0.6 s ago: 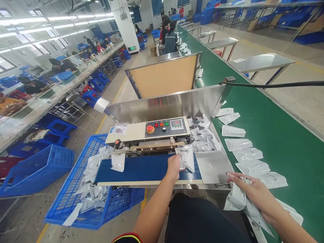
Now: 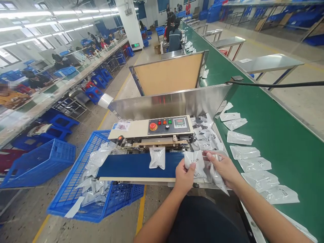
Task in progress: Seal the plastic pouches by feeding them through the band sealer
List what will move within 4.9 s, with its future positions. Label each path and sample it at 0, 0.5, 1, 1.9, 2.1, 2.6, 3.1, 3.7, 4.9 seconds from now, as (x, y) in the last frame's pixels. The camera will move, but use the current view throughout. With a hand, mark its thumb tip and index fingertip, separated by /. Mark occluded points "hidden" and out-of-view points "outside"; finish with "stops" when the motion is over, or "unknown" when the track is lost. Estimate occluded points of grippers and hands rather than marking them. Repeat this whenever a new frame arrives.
white plastic pouch: (195, 163) (196, 157) (130, 154) (130, 154) (130, 154) hidden hidden hidden hidden
white plastic pouch: (218, 178) (219, 168) (206, 166) (202, 159) (194, 155) (168, 154) hidden hidden hidden
left hand: (197, 162)/(196, 159) (192, 146)/(193, 157) (168, 157)/(165, 154) (193, 152)/(194, 161) (186, 149)/(187, 158) (162, 152)/(158, 149) (252, 189)/(246, 184) outside outside
right hand: (202, 153)/(201, 154) (203, 150)/(210, 155) (191, 149)/(192, 150) (211, 152)/(210, 157) (201, 147)/(201, 151) (199, 175)/(200, 184) outside outside outside

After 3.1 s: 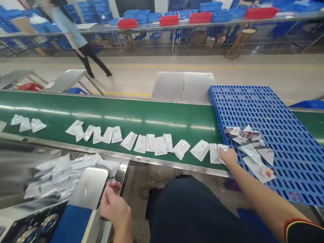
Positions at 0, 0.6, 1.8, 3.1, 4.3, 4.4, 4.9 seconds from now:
bunch of white plastic pouches: (218, 153) (209, 153) (208, 153) hidden (284, 143) stops
bunch of white plastic pouches: (164, 144) (172, 142) (184, 151) (247, 149) (262, 145) stops
left hand: (110, 185)/(112, 181) (184, 145)/(182, 143) (192, 144)/(185, 142) (249, 141)/(242, 145) (294, 145)/(274, 142) (273, 146)/(261, 146) (195, 154)/(190, 156)
right hand: (219, 147)/(224, 147) (214, 147)/(216, 146) (210, 146)/(211, 150) unknown

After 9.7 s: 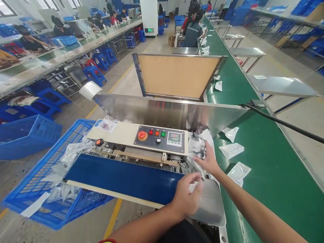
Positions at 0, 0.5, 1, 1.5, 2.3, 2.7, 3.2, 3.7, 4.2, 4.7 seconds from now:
white plastic pouch: hidden (220, 176) hidden hidden (166, 236) (54, 238) (54, 238) (54, 238) (54, 238) hidden
white plastic pouch: hidden hidden hidden hidden hidden (197, 174) (203, 220) (177, 183) (147, 177) (147, 177)
white plastic pouch: (239, 173) (239, 173) (239, 173) (239, 173) (239, 173) (239, 173) (239, 173) (239, 173) outside (206, 209)
left hand: (202, 183)/(203, 176) (170, 190)/(171, 182) (213, 217)/(209, 201) (177, 192)/(175, 196) (166, 170)/(167, 173) (153, 187)/(157, 181) (191, 193)/(194, 193) (168, 167)/(169, 169) (157, 185)/(160, 180) (194, 195)/(197, 198)
right hand: (193, 156)/(206, 140) (201, 156)/(207, 147) (219, 200)/(207, 190) (194, 200)/(190, 198) (181, 175)/(180, 177) (199, 169)/(196, 170) (202, 199)/(198, 197) (188, 174)/(186, 175) outside (210, 207)/(200, 193)

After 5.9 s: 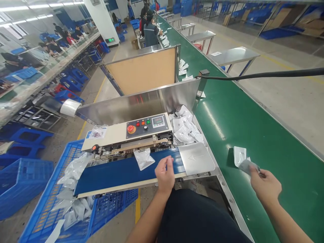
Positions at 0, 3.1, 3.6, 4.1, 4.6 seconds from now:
white plastic pouch: (239, 155) (276, 214) hidden hidden (188, 164)
left hand: (170, 159)/(172, 157) (156, 193)/(159, 191) unknown
right hand: (249, 161)/(251, 169) (282, 197)/(282, 203) unknown

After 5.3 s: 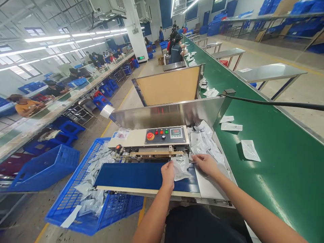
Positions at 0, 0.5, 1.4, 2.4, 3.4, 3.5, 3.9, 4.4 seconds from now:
white plastic pouch: (181, 167) (155, 166) (155, 166) hidden hidden hidden hidden hidden
white plastic pouch: hidden (198, 146) (194, 165) (116, 162) (116, 162) (116, 162) hidden hidden
white plastic pouch: hidden hidden hidden (204, 169) (165, 164) stops
white plastic pouch: (250, 150) (250, 150) (250, 150) (250, 150) (272, 187) (273, 189) (215, 172) (190, 163)
left hand: (173, 158)/(175, 162) (172, 167)/(176, 168) (189, 159)/(191, 164) (200, 169)/(205, 171) (157, 169)/(159, 168) (168, 170)/(170, 170) (206, 169)/(211, 172) (185, 159)/(186, 164)
right hand: (193, 154)/(195, 159) (199, 144)/(202, 144) (200, 157)/(205, 166) (210, 169)/(211, 170) unknown

